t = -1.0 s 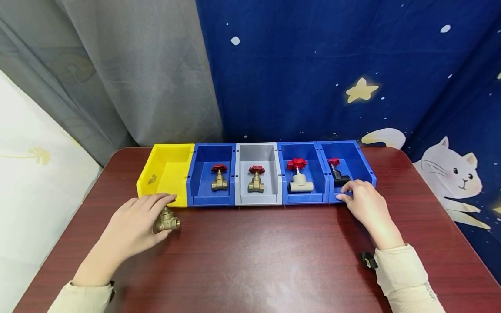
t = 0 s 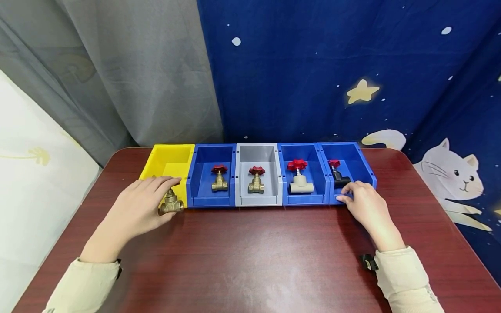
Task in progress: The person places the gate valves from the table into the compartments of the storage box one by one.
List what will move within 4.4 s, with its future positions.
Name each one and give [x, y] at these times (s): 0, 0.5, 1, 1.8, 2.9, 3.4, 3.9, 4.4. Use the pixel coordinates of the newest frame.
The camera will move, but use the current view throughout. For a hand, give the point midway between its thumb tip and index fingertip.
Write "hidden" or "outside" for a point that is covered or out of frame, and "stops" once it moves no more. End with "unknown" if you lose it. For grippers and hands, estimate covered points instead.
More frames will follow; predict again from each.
brass gate valve with red handwheel: [171, 202] [173, 196] [170, 190] [166, 182] [174, 181] [177, 184] stops
left hand: [171, 197] [172, 191] [169, 185] [166, 179] [173, 179] stops

